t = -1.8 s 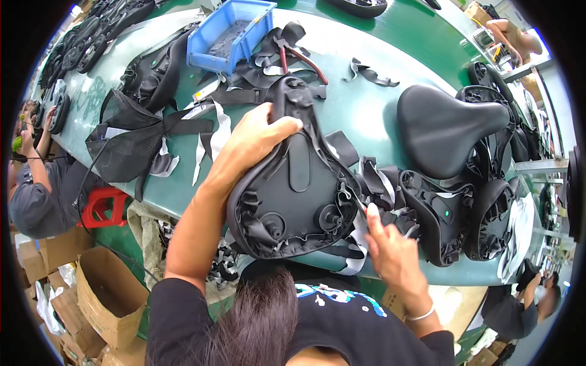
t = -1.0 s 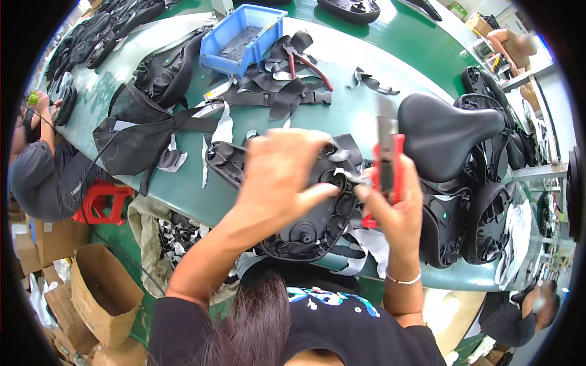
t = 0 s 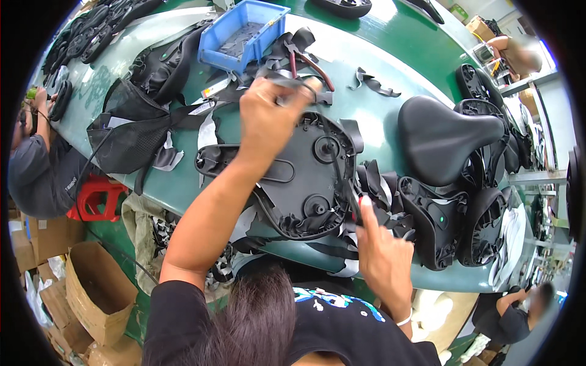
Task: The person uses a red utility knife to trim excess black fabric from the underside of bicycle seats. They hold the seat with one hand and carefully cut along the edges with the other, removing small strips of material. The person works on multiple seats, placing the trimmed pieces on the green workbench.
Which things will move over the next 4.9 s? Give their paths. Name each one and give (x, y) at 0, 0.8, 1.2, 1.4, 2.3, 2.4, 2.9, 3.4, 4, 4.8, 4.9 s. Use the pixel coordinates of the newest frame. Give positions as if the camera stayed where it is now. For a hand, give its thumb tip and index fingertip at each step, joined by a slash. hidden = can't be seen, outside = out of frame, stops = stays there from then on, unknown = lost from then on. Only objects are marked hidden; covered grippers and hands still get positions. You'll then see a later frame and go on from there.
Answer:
red utility knife: (357, 203) (379, 195) (382, 173) (376, 182) (372, 202) (375, 222) (389, 211) (450, 54) (447, 55) (371, 187) (368, 203)
black bicycle seat: (293, 178) (318, 212) (318, 219) (318, 215) (314, 227) (317, 225) (302, 210) (364, 0) stops
black bicycle seat with green sticker: hidden hidden hidden hidden hidden hidden (464, 69) (460, 64) (423, 31) (310, 165) (308, 172)
black fabric strip: (293, 87) (301, 122) (318, 199) (291, 125) (308, 163) (301, 156) (317, 172) (352, 158) (343, 168) hidden hidden
left hand: (315, 94)/(304, 103) (279, 131)/(273, 134) (311, 214)/(304, 208) (265, 121)/(276, 136) (313, 131)/(316, 146) (295, 115)/(302, 130) (295, 150)/(285, 152) (349, 207)/(335, 199) (346, 128)/(343, 139) (328, 119)/(321, 118) (314, 125)/(308, 123)
right hand: (361, 223)/(365, 191) (394, 225)/(388, 191) (392, 194)/(380, 161) (396, 207)/(381, 173) (386, 239)/(384, 200) (382, 254)/(386, 217) (393, 224)/(397, 211) (439, 46)/(443, 48) (440, 45)/(441, 49) (383, 218)/(377, 185) (364, 236)/(372, 202)

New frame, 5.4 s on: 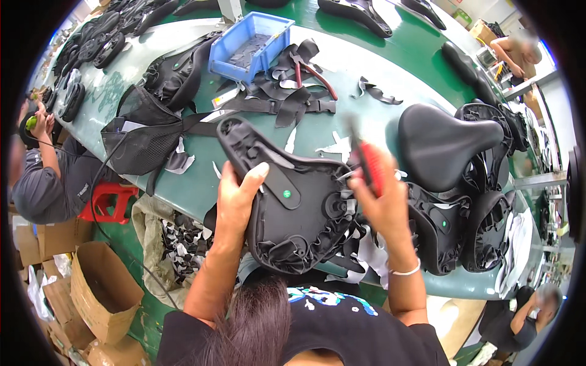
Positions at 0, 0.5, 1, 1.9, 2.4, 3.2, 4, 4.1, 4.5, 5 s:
red utility knife: (366, 163) (382, 197) (364, 190) (368, 207) (370, 215) (484, 58) (467, 35) (465, 27) (361, 235) (374, 199)
black bicycle seat with green sticker: (293, 201) (294, 206) (299, 196) (294, 203) (312, 221) (339, 41) stops
black bicycle seat: (460, 62) (460, 62) (460, 62) (460, 62) (460, 62) (460, 62) (426, 21) (417, 16) (323, 170) (317, 175)
black fabric strip: hidden (335, 185) (332, 141) (220, 139) (285, 98) (339, 160) (307, 163) (307, 163) hidden hidden
left hand: (263, 170)/(248, 155) (345, 178)/(326, 182) (331, 138)/(324, 136) (177, 100)/(189, 138) (261, 60)/(259, 64) (325, 155)/(337, 146) (333, 127)/(329, 136) (323, 108)/(331, 122) (318, 129)/(314, 121) (328, 130)/(323, 125)
right hand: (360, 182)/(374, 149) (374, 214)/(381, 181) (367, 212)/(370, 182) (385, 228)/(376, 198) (379, 248)/(380, 212) (469, 49)/(473, 46) (456, 21)/(458, 25) (453, 34)/(451, 28) (353, 252)/(357, 218) (381, 232)/(382, 199)

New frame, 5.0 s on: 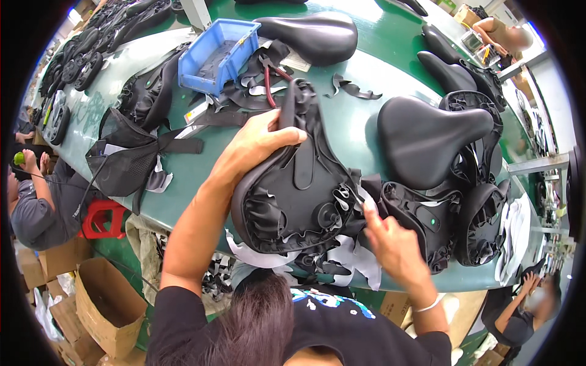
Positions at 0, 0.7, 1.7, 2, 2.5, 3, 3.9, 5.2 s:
red utility knife: (361, 201) (400, 154) (350, 185) (364, 165) (364, 204) (372, 255) (465, 58) (354, 193)
black bicycle seat with green sticker: (313, 37) (313, 37) (313, 37) (313, 37) (313, 37) (313, 37) (315, 7) (280, 11)
black bicycle seat: (295, 183) (289, 203) (285, 192) (297, 192) (280, 214) (288, 224) (364, 52) hidden
black bicycle seat with green sticker: (446, 73) (446, 73) (446, 73) (446, 73) (446, 73) (446, 73) (425, 64) (285, 182)
black fabric strip: hidden (362, 173) (304, 126) (262, 138) (268, 163) (286, 147) (226, 124) (226, 124)
left hand: (304, 135)/(301, 129) (259, 185)/(234, 156) (291, 120)/(285, 124) (242, 132)/(271, 146) (218, 137)/(220, 151) (245, 59)/(252, 84) (322, 27)/(325, 32) (303, 133)/(296, 134)
right hand: (370, 235)/(368, 202) (373, 177)/(390, 144) (356, 207)/(355, 175) (378, 181)/(363, 158) (381, 228)/(373, 200) (364, 276)/(375, 245) (453, 44)/(458, 51) (371, 223)/(362, 193)

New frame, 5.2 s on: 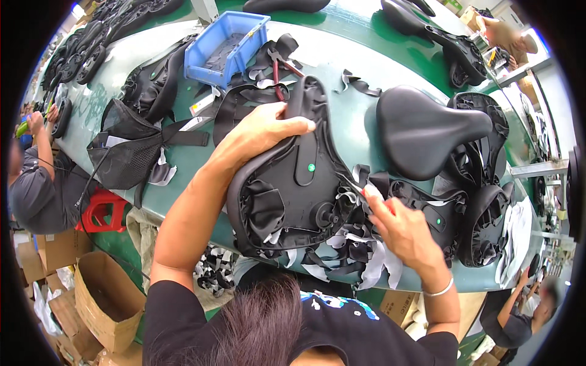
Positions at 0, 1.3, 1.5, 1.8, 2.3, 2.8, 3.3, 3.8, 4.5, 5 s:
red utility knife: (359, 190) (386, 182) (391, 190) (369, 220) (350, 229) (352, 189) (355, 247) (366, 178) (365, 205) (358, 199)
black bicycle seat with green sticker: (288, 178) (271, 218) (273, 221) (273, 225) (276, 223) (284, 225) (284, 228) (283, 226) (288, 222) (299, 208)
left hand: (308, 128)/(300, 130) (317, 187)/(298, 163) (337, 203)/(318, 191) (329, 196)/(302, 192) (308, 145)/(306, 160) (284, 173)/(268, 179) (286, 179)/(271, 187) (282, 176)/(268, 181) (330, 183)/(318, 176) (331, 187)/(318, 179)
right hand: (376, 221)/(368, 190) (368, 200)/(382, 165) (380, 205)/(397, 171) (369, 239)/(373, 209) (358, 249)/(356, 218) (370, 206)/(348, 186) (357, 266)/(362, 231) (357, 204)/(358, 173) (368, 221)/(370, 191) (368, 223)/(364, 192)

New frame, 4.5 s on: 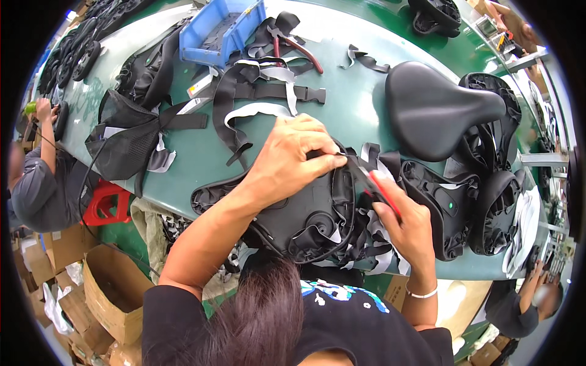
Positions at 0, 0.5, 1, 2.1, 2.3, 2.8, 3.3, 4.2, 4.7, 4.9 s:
red utility knife: (375, 188) (368, 181) (380, 150) (366, 181) (421, 112) (458, 23) (449, 21) (408, 217) (267, 236) (378, 213)
black bicycle seat with green sticker: (293, 206) (306, 190) (315, 202) (294, 210) (315, 183) outside outside hidden hidden hidden
black bicycle seat: hidden hidden hidden outside outside outside outside (324, 162) (186, 99) (243, 164)
black bicycle seat with green sticker: hidden hidden hidden outside outside outside outside (355, 48) stops
black bicycle seat: hidden hidden hidden (401, 5) (401, 5) (401, 5) (381, 7) (426, 42) stops
black fabric strip: (341, 157) (339, 162) (270, 154) (223, 104) stops
pile of black and white fabric scraps: (374, 233) (374, 233) (374, 233) (374, 233) (374, 233) (374, 233) (374, 233) (374, 233) (239, 217) (214, 262)
left hand: (338, 163)/(325, 156) (338, 168)/(325, 159) (260, 119)/(267, 146) (269, 136)/(242, 116) (288, 112)/(287, 120) outside outside (300, 142)/(276, 119) (105, 112)/(126, 86) (177, 135)/(187, 122)
right hand: (378, 205)/(381, 173) (378, 207)/(374, 173) (394, 166)/(376, 139) (343, 209)/(380, 159) (405, 137)/(418, 99) (445, 16)/(452, 21) (433, 15)/(438, 17) (388, 227)/(399, 211) (275, 261)/(265, 225) (356, 238)/(359, 207)

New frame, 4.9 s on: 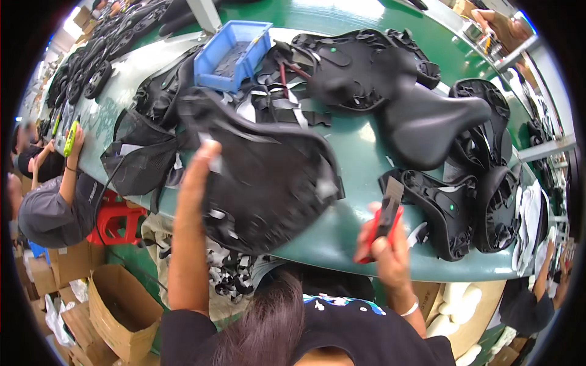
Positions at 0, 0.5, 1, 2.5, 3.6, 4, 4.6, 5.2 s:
red utility knife: (386, 218) (366, 199) (381, 198) (381, 218) (405, 208) (407, 240) (414, 183) (401, 102)
black bicycle seat: (261, 178) (300, 188) (294, 217) (320, 208) (337, 219) (342, 226) (332, 219) outside
black bicycle seat with green sticker: (353, 69) (353, 69) (353, 69) (353, 69) (353, 69) (353, 69) (353, 69) (357, 81)
black fabric strip: hidden hidden hidden hidden (351, 178) (368, 135) (314, 135) (314, 135)
left hand: (200, 149)/(208, 139) (302, 142)/(300, 142) (272, 196)/(264, 184) (327, 168)/(326, 162) (340, 173)/(332, 157) (346, 39)/(353, 60) (318, 171)/(307, 171) (320, 65)/(323, 75)
right hand: (367, 242)/(368, 214) (385, 229)/(375, 198) (357, 221)/(382, 182) (388, 238)/(390, 205) (419, 229)/(412, 195) (410, 262)/(416, 230) (391, 204)/(412, 171) (387, 119)/(388, 112)

